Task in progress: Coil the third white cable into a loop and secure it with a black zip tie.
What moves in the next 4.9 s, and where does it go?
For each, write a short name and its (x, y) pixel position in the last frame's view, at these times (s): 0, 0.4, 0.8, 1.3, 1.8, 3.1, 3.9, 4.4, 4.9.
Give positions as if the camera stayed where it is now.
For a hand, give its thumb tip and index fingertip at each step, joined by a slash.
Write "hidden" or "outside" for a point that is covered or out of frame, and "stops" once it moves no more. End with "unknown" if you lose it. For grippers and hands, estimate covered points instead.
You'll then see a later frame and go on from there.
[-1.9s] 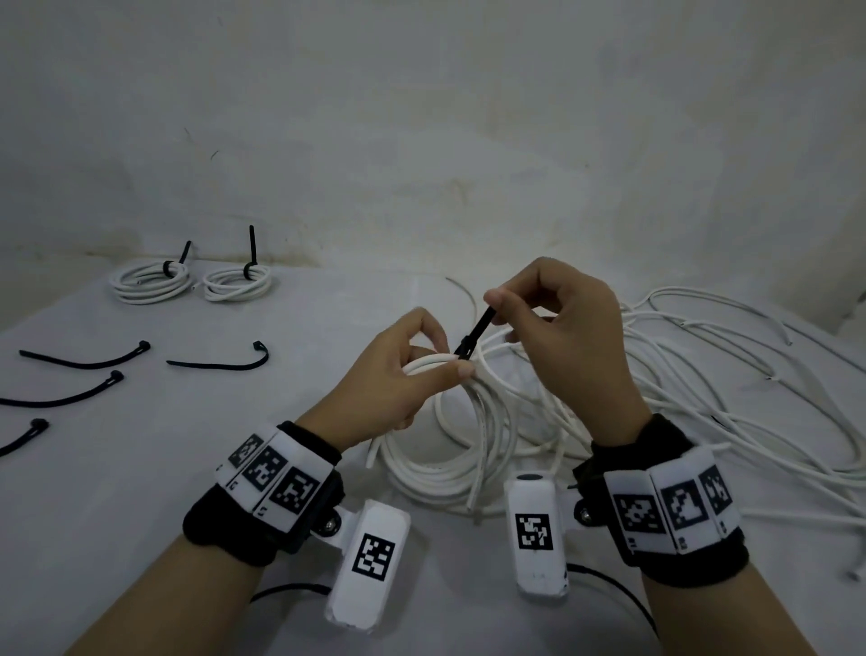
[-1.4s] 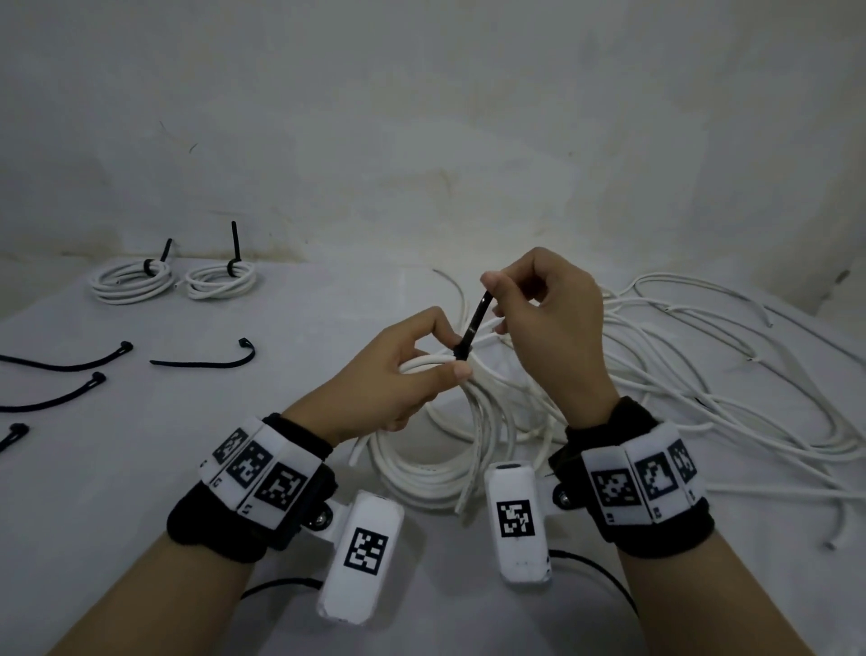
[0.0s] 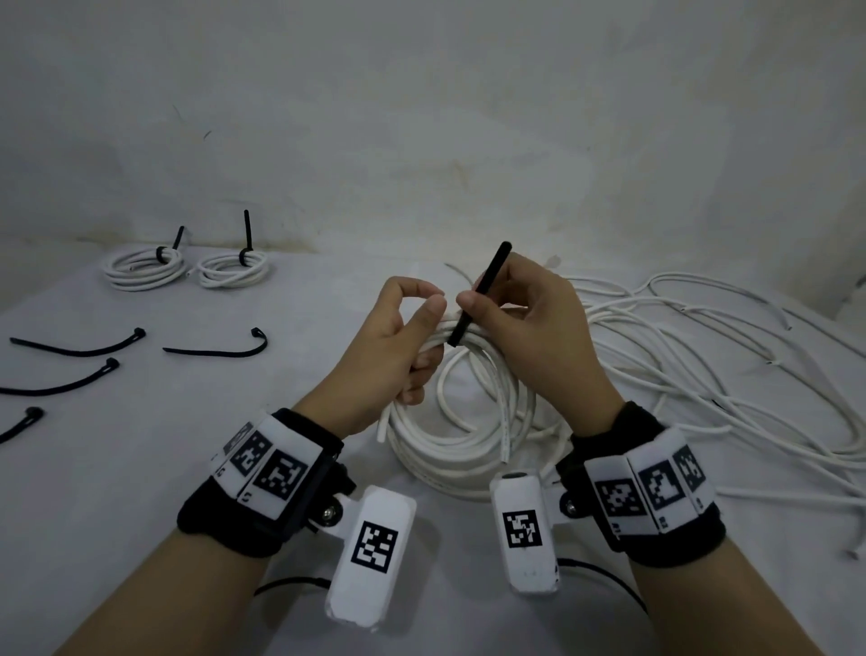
coiled white cable: (460, 402) (467, 407) (457, 378) (439, 322) (449, 347) (436, 351) (422, 328) (421, 343) (421, 352)
black zip tie: (479, 293) (493, 299) (460, 273) (430, 218) (435, 243) (379, 260) (340, 251) (355, 252) (367, 260)
left hand: (441, 295)/(441, 301) (455, 312)/(444, 336) (428, 292)/(423, 316) (367, 260)/(423, 285) (397, 291)/(420, 323) (405, 286)/(424, 301) (379, 271)/(389, 292) (389, 278)/(401, 300) (396, 284)/(404, 307)
right hand: (459, 293)/(474, 297) (472, 288)/(489, 301) (466, 292)/(470, 296) (468, 297)/(445, 291) (507, 259)/(434, 306) (467, 307)/(479, 310) (460, 318)/(456, 303) (449, 366)/(426, 349) (444, 388)/(447, 362)

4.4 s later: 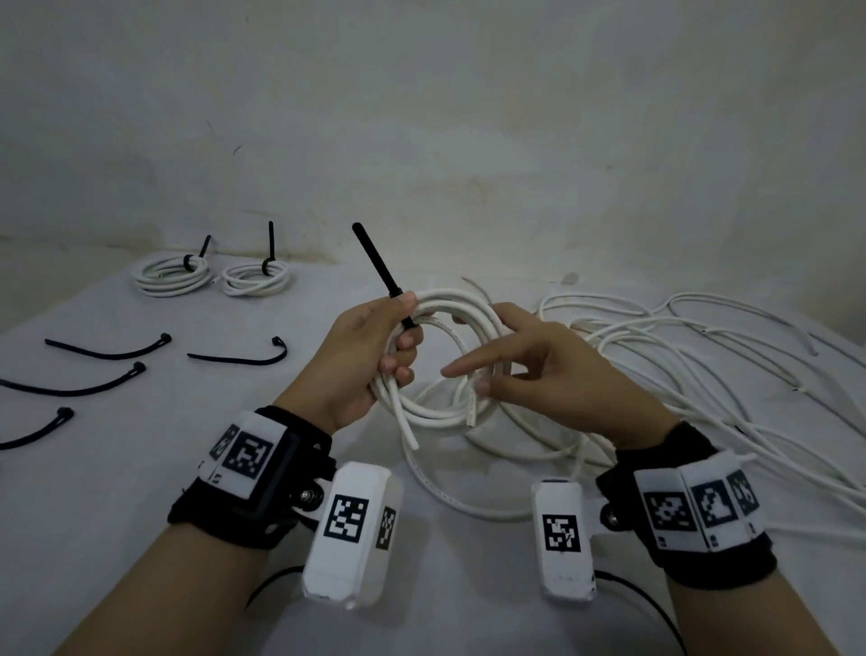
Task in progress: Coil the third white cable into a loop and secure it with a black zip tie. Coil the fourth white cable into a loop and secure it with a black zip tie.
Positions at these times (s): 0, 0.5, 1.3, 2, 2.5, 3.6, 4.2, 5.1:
coiled white cable: (441, 358) (440, 367) (492, 338) (479, 337) (466, 359) (442, 337) (417, 295) (354, 280)
black zip tie: (379, 268) (391, 276) (489, 235) (475, 231) (433, 265) (419, 240) (411, 220) (353, 244)
left hand: (411, 293)/(423, 315) (418, 299)/(425, 322) (467, 389)/(482, 335) (487, 362)/(462, 340) (428, 293)/(463, 317) (410, 278)/(421, 269) (380, 286)/(390, 274) (332, 260)/(330, 263)
right hand: (469, 383)/(446, 365) (462, 404)/(466, 379) (543, 268)/(517, 295) (531, 269)/(507, 292) (494, 291)/(480, 315) (468, 290)/(452, 311) (472, 265)/(436, 288) (421, 364)/(408, 356)

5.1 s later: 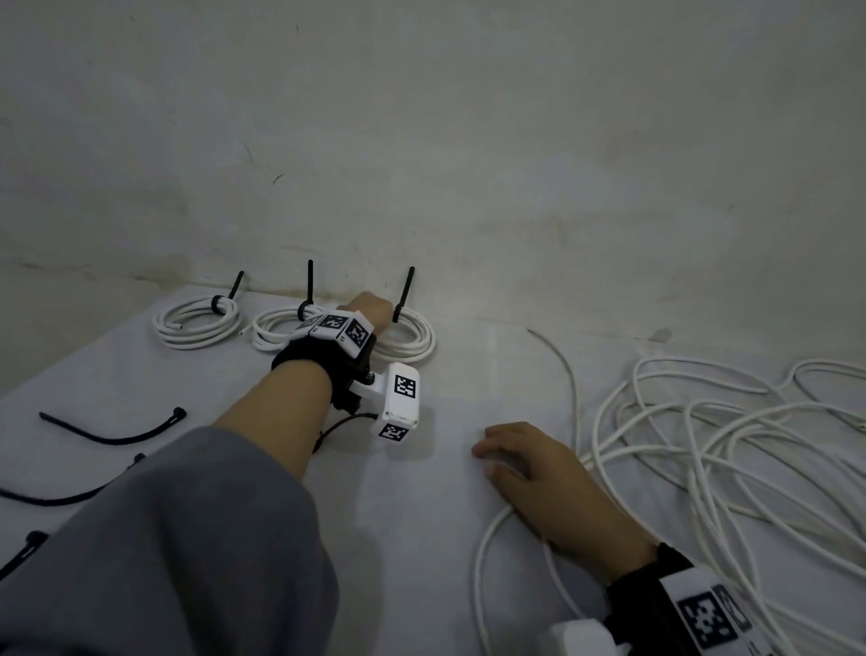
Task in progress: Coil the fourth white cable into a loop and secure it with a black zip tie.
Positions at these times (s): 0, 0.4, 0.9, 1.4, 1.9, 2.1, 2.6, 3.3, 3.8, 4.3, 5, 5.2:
coiled white cable: (403, 335) (409, 335) (412, 338) (393, 351) stops
black zip tie: (405, 293) (403, 297) (396, 282) (400, 312) stops
long loose white cable: hidden hidden hidden (747, 553) (814, 623) (817, 635) (790, 611) (719, 557) (642, 524) (644, 515) (729, 498) (702, 483)
left hand: (378, 312)/(375, 312) (421, 362)/(383, 317) (434, 334)/(398, 311) (596, 434)/(605, 439) outside/(688, 646) (786, 608)/(727, 638) (729, 578)/(735, 608) outside/(464, 507) (599, 610)/outside (617, 477)/(640, 544) (675, 409)/(699, 496) (650, 374)/(680, 467)
right hand: (490, 465)/(473, 452) (486, 463)/(472, 454) (483, 450)/(469, 452) (735, 549)/(721, 551) outside outside outside (846, 606)/outside (661, 532)/(634, 472) (637, 482)/(642, 492) (728, 333)/(738, 344) (709, 395)/(705, 398)

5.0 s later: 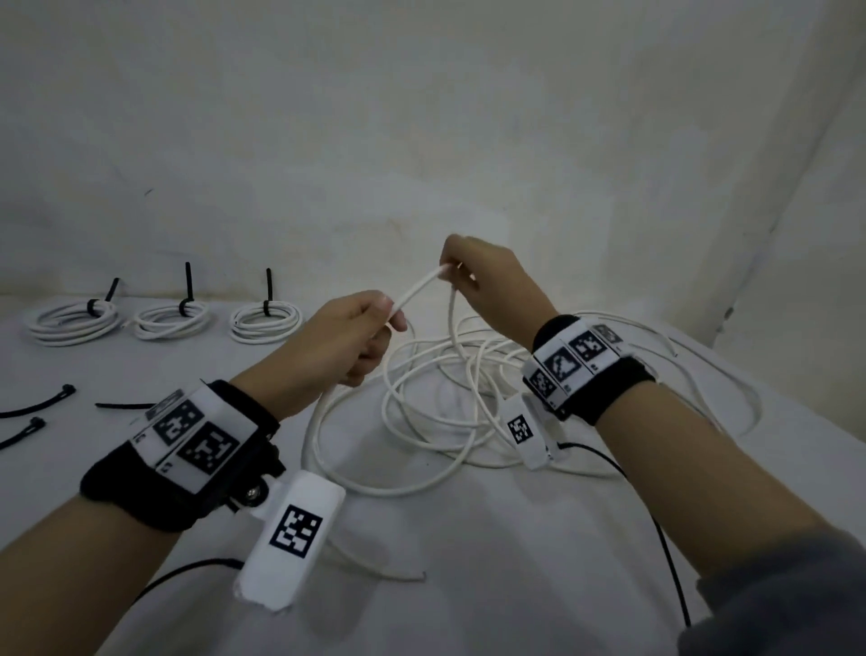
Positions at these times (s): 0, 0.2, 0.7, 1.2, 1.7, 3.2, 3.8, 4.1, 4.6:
long loose white cable: (440, 345) (435, 345) (446, 273) (458, 349) (463, 349) (460, 345) (452, 351) (481, 353) (478, 357)
left hand: (389, 291)/(400, 328) (368, 271)/(378, 307) (373, 310)/(370, 354) (347, 303)/(350, 339) (371, 309)/(394, 327) (372, 344)/(403, 331) (370, 299)/(378, 326) (452, 317)/(465, 307) (471, 347)/(468, 385)
right hand: (443, 266)/(452, 273) (461, 311)/(458, 314) (518, 224)/(522, 218) (505, 300)/(500, 296) (497, 407)/(485, 388) (493, 281)/(488, 285) (527, 349)/(522, 350) (512, 239)/(508, 248) (483, 284)/(513, 256)

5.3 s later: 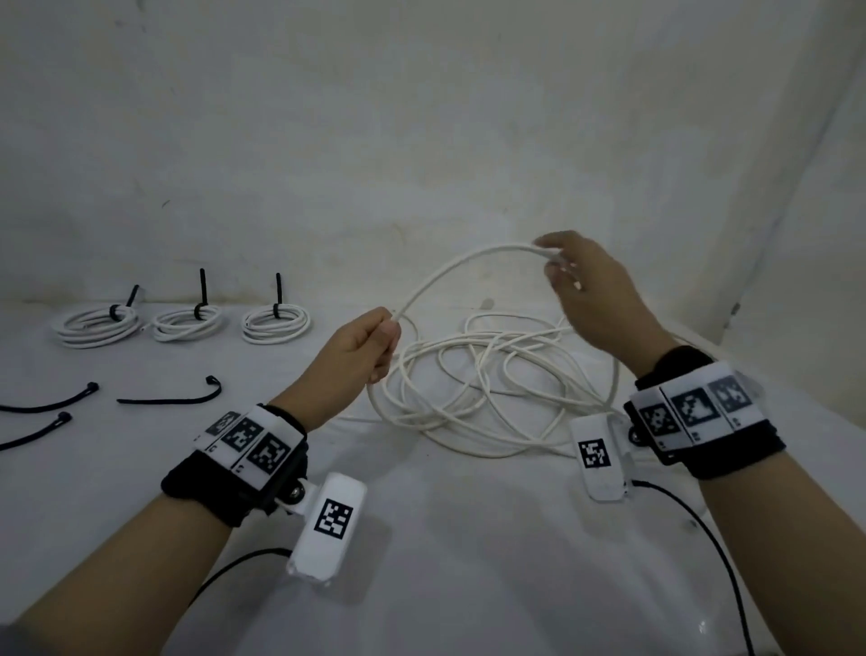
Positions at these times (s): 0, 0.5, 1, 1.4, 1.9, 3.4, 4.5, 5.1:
long loose white cable: (480, 338) (483, 181) (417, 264) (342, 344) (381, 337) (352, 313) (357, 353) (374, 351)
left hand: (392, 319)/(385, 350) (366, 299)/(367, 336) (286, 253)/(296, 277) (298, 268)/(313, 296) (356, 291)/(372, 326) (266, 288)/(270, 302) (343, 308)/(348, 328) (334, 296)/(343, 337)
right hand: (547, 265)/(533, 254) (568, 160)/(550, 176) (536, 284)/(506, 280) (414, 392)/(385, 411) (376, 285)/(380, 293) (442, 336)/(434, 316) (358, 368)/(365, 353) (377, 291)/(373, 296)

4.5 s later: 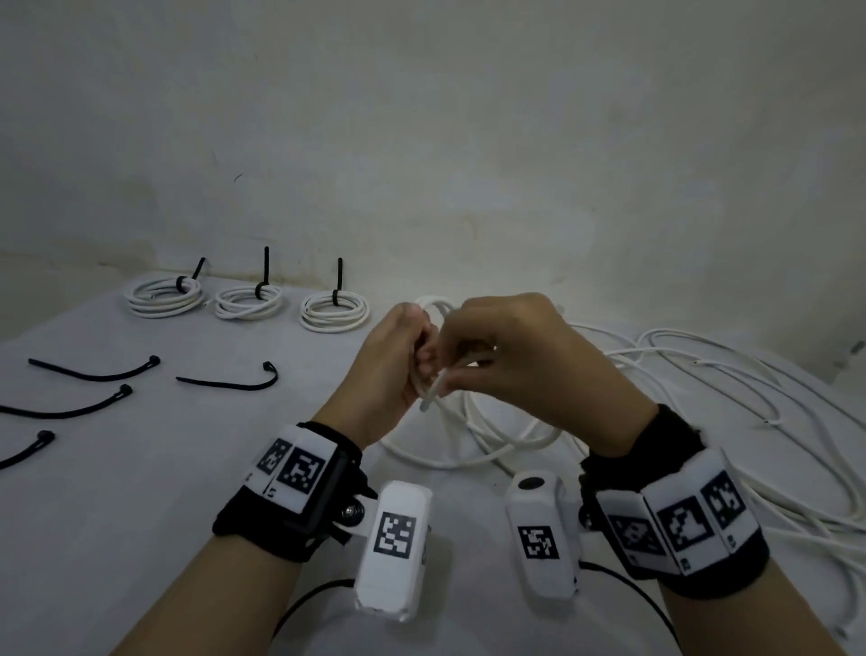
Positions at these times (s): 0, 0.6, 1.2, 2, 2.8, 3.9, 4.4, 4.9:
long loose white cable: (436, 365) (454, 365) (453, 364) (442, 360) (369, 316) (439, 380) (445, 363) (432, 334)
left hand: (421, 309)/(426, 334) (417, 296)/(422, 345) (422, 298)/(420, 346) (399, 310)/(389, 348) (296, 285)/(300, 315) (415, 311)/(435, 349) (408, 297)/(415, 341) (369, 267)/(378, 310)
right hand: (438, 385)/(449, 368) (464, 295)/(457, 299) (470, 295)/(444, 311) (466, 301)/(435, 296) (514, 348)/(514, 344) (428, 351)/(442, 342) (492, 312)/(496, 314) (489, 292)/(494, 297)

